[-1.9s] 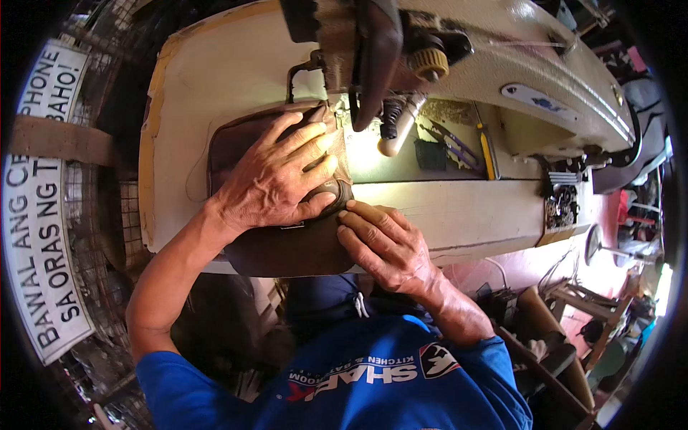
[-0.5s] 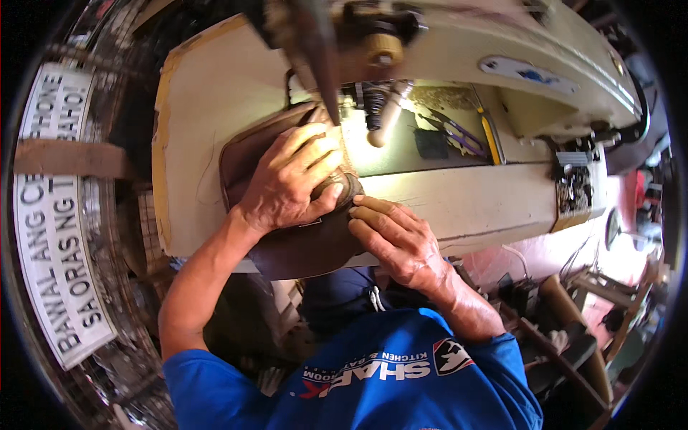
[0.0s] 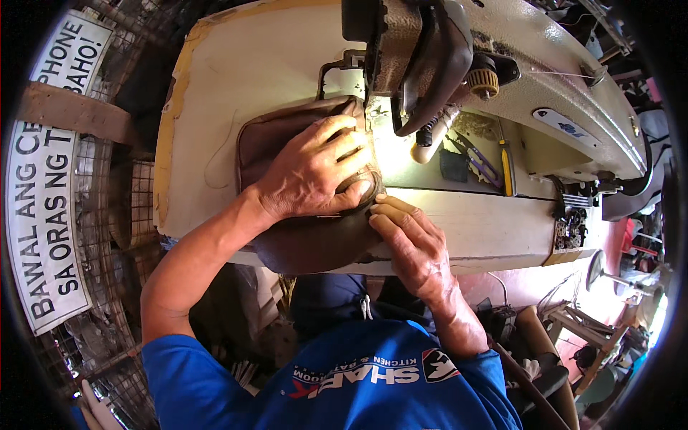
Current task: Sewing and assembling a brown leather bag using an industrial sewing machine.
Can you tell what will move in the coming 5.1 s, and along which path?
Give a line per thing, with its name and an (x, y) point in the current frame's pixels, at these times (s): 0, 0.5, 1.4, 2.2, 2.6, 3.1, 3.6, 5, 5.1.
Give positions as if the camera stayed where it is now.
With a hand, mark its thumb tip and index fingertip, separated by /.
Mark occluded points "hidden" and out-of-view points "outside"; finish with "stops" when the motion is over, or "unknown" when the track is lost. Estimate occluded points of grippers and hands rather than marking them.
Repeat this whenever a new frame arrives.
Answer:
brown leather bag: (305, 187) (303, 183) (305, 183) (307, 182) (306, 176) (302, 163) (301, 156) stops
left hand: (360, 181)/(370, 152) (351, 191)/(370, 163) (353, 207)/(373, 165) (357, 209)/(377, 170) (352, 204)/(369, 164) (350, 189)/(367, 153) (347, 178)/(364, 154) (351, 177)/(367, 150) (353, 181)/(368, 150)
right hand: (384, 247)/(377, 217) (377, 253)/(370, 223) (380, 256)/(371, 229) (387, 259)/(372, 234) (380, 254)/(369, 229) (376, 238)/(366, 213) (375, 236)/(365, 212) (390, 211)/(374, 181) (391, 213)/(373, 182)

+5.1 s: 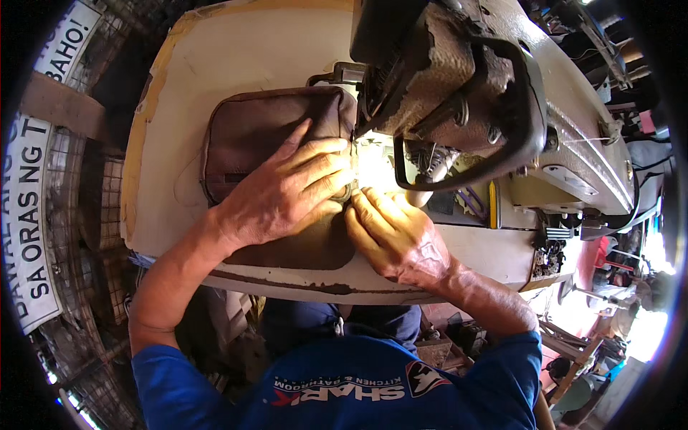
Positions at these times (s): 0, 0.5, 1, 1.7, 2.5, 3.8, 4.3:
brown leather bag: (279, 177) (282, 174) (279, 169) (283, 149) (280, 149) (281, 140) (279, 143)
left hand: (333, 208)/(351, 176) (327, 202)/(344, 180) (325, 195)/(344, 173) (325, 174)/(344, 154) (327, 178)/(342, 156) (334, 175)/(344, 160) (336, 173)/(347, 154)

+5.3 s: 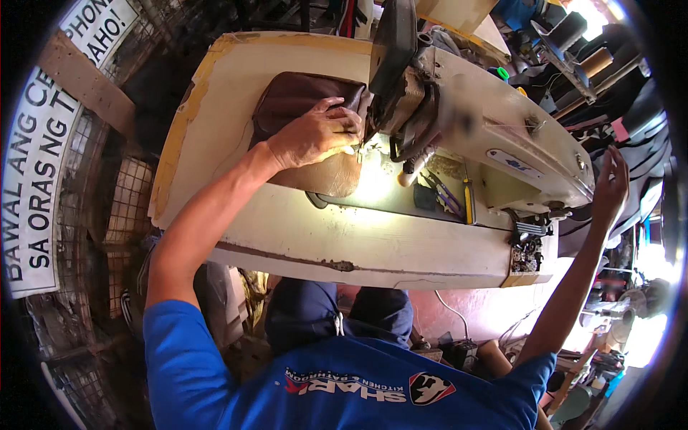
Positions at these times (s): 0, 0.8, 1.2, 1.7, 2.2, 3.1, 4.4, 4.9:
brown leather bag: (306, 131) (242, 189) (247, 202) (247, 202) (247, 202) (247, 202) (261, 228) (267, 234)
purple-handled thread snips: (443, 193) (443, 193) (402, 200) (339, 211) (317, 190) (463, 222) stops
left hand: (349, 157)/(353, 147) (271, 184)/(290, 166) (300, 195)/(292, 186) (329, 178)/(326, 173) (331, 175)/(328, 169) (313, 138)/(317, 130) (259, 207)/(265, 148) (266, 210)/(285, 170)
right hand: (605, 153)/(608, 146) (591, 147)/(587, 144) (456, 208)/(453, 183) (356, 228)/(354, 212) (327, 204)/(329, 194) (458, 226)/(474, 207) (292, 236)/(318, 169) (284, 230)/(303, 187)

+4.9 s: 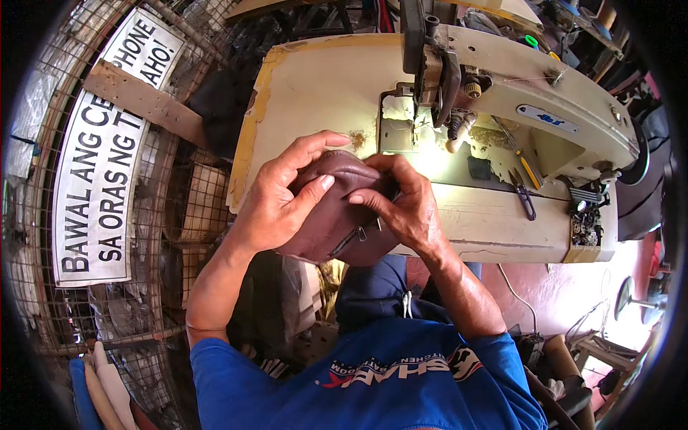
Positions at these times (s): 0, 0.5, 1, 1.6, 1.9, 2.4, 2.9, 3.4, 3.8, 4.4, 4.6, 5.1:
brown leather bag: (335, 210) (338, 214) (342, 219) (336, 180) (349, 171) (346, 172) (357, 192) (352, 191) (351, 192) (348, 189) (347, 190) (357, 190)
left hand: (332, 180)/(344, 144) (336, 175)/(331, 155) (312, 161)/(326, 161) (283, 145)/(290, 145) (299, 131)/(291, 119) (343, 128)/(325, 118) (374, 175)/(369, 159) (389, 183)/(389, 163) (395, 178)/(390, 163) (389, 173)/(392, 159) (391, 176)/(395, 160) (398, 168)/(400, 151)
right hand: (350, 202)/(365, 165) (357, 191)/(361, 172) (347, 191)/(359, 166) (369, 167)/(371, 137) (397, 222)/(396, 199) (405, 215)/(403, 188) (416, 229)/(420, 201) (389, 239)/(400, 200) (380, 239)/(395, 199) (400, 267)/(393, 239) (395, 264)/(387, 239) (422, 253)/(417, 235)

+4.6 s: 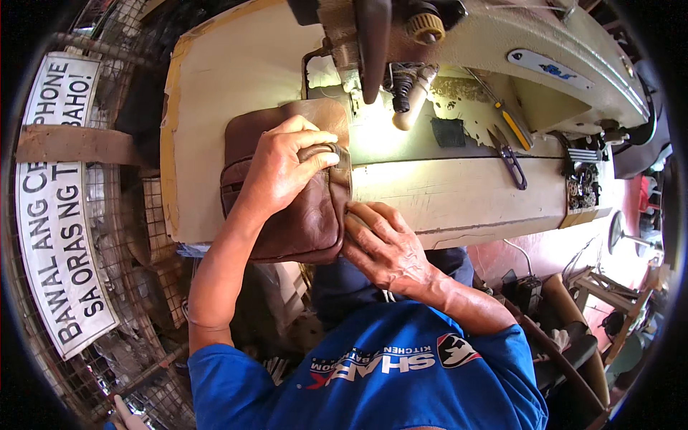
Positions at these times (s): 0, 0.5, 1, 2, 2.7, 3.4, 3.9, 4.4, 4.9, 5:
brown leather bag: (288, 183) (296, 181) (303, 152) (303, 150) (305, 164) (309, 151) (306, 146) stops
left hand: (334, 158)/(336, 137) (342, 146)/(341, 124) (347, 110)/(352, 100) (337, 154)/(362, 134) (315, 149)/(336, 140) (342, 143)/(360, 122) (333, 139)/(354, 120) (335, 137)/(358, 119) (337, 142)/(361, 124) (339, 143)/(362, 125)
right hand: (360, 262)/(343, 236) (388, 249)/(379, 229) (397, 217)/(385, 191) (391, 218)/(385, 198) (388, 223)/(383, 201) (398, 211)/(399, 192) (498, 187)/(501, 169) (569, 171)/(579, 158) (568, 172)/(570, 161) (569, 172)/(571, 161)

